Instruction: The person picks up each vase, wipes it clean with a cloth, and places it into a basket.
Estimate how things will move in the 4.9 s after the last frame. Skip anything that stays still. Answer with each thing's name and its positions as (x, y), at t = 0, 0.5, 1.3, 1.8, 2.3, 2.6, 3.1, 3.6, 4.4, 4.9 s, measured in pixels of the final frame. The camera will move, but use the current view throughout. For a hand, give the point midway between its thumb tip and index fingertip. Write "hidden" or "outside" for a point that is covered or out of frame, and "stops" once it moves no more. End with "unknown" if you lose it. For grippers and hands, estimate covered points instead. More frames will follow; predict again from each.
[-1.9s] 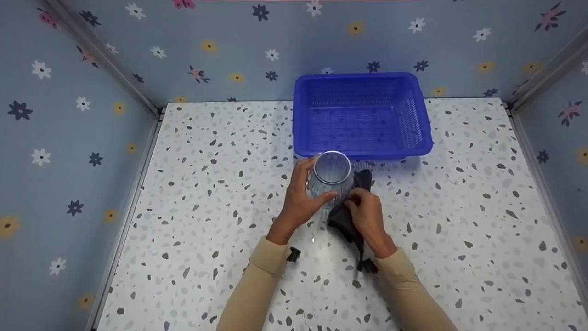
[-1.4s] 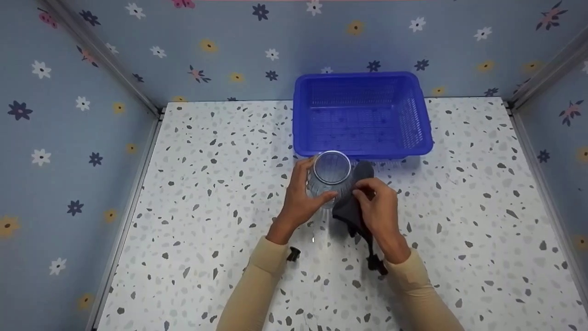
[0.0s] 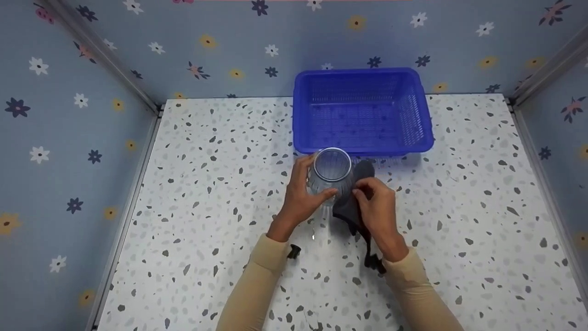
right hand: (348, 183) (342, 192) (347, 171) (346, 172) (347, 184) (344, 188) (348, 182) (347, 172) (348, 183) (342, 190)

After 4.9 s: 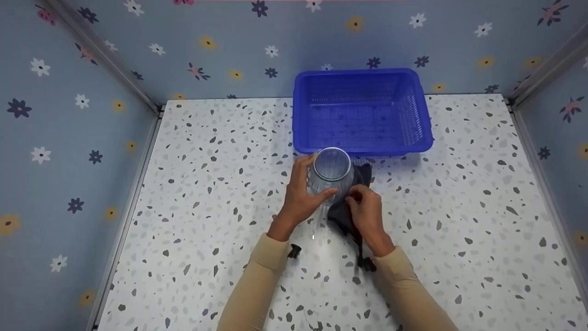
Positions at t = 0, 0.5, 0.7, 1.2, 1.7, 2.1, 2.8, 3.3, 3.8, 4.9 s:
dark gray cloth: (348, 207) (352, 193) (353, 187) (354, 186) (356, 187) (354, 187) (352, 185) (354, 191) (350, 201) (353, 184)
right hand: (342, 190) (348, 176) (345, 171) (347, 173) (350, 173) (348, 173) (343, 170) (348, 178) (341, 187) (345, 168)

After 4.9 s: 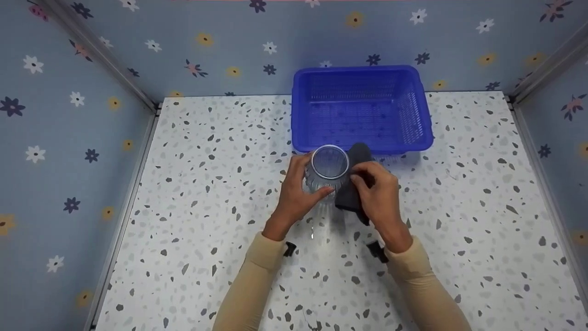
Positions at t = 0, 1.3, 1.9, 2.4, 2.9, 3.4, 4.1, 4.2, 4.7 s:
dark gray cloth: (353, 184) (349, 200) (353, 185) (352, 185) (350, 200) (348, 203) (353, 186) stops
right hand: (344, 168) (341, 188) (346, 169) (345, 170) (343, 184) (341, 187) (346, 168) (345, 167) (347, 174)

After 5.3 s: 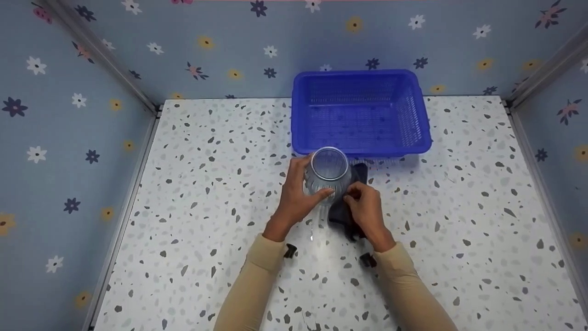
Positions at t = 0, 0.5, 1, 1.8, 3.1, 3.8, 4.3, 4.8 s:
dark gray cloth: (347, 204) (348, 202) (352, 191) (351, 197) (352, 188) (350, 200) (346, 205) (351, 195)
right hand: (340, 190) (341, 187) (346, 173) (346, 181) (345, 170) (345, 182) (339, 190) (347, 177)

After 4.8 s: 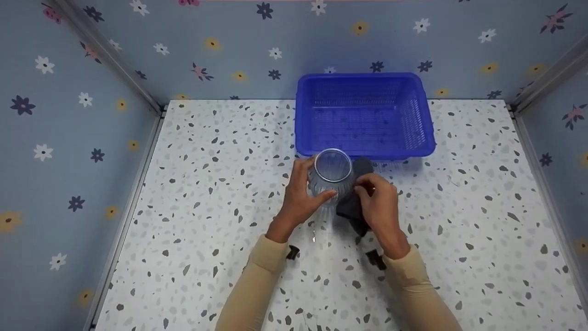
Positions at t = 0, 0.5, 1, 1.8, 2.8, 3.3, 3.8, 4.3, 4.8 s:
dark gray cloth: (354, 197) (355, 190) (354, 191) (351, 189) (348, 205) (352, 191) (351, 194) (349, 206) (347, 207)
right hand: (350, 179) (351, 172) (350, 175) (343, 173) (340, 192) (345, 173) (346, 177) (342, 190) (341, 191)

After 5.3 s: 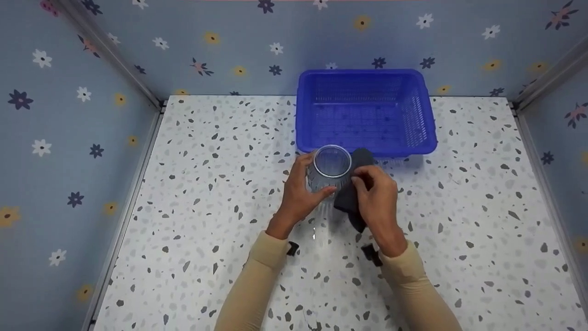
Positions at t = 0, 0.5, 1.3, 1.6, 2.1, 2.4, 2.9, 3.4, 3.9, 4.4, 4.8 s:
dark gray cloth: (353, 189) (352, 188) (348, 203) (351, 198) (351, 186) (355, 190) (357, 193) (364, 195) (377, 209) (386, 215) (385, 216)
right hand: (347, 171) (348, 173) (341, 190) (345, 183) (345, 168) (347, 168) (352, 168) (374, 169) (388, 196) (397, 178) (399, 191)

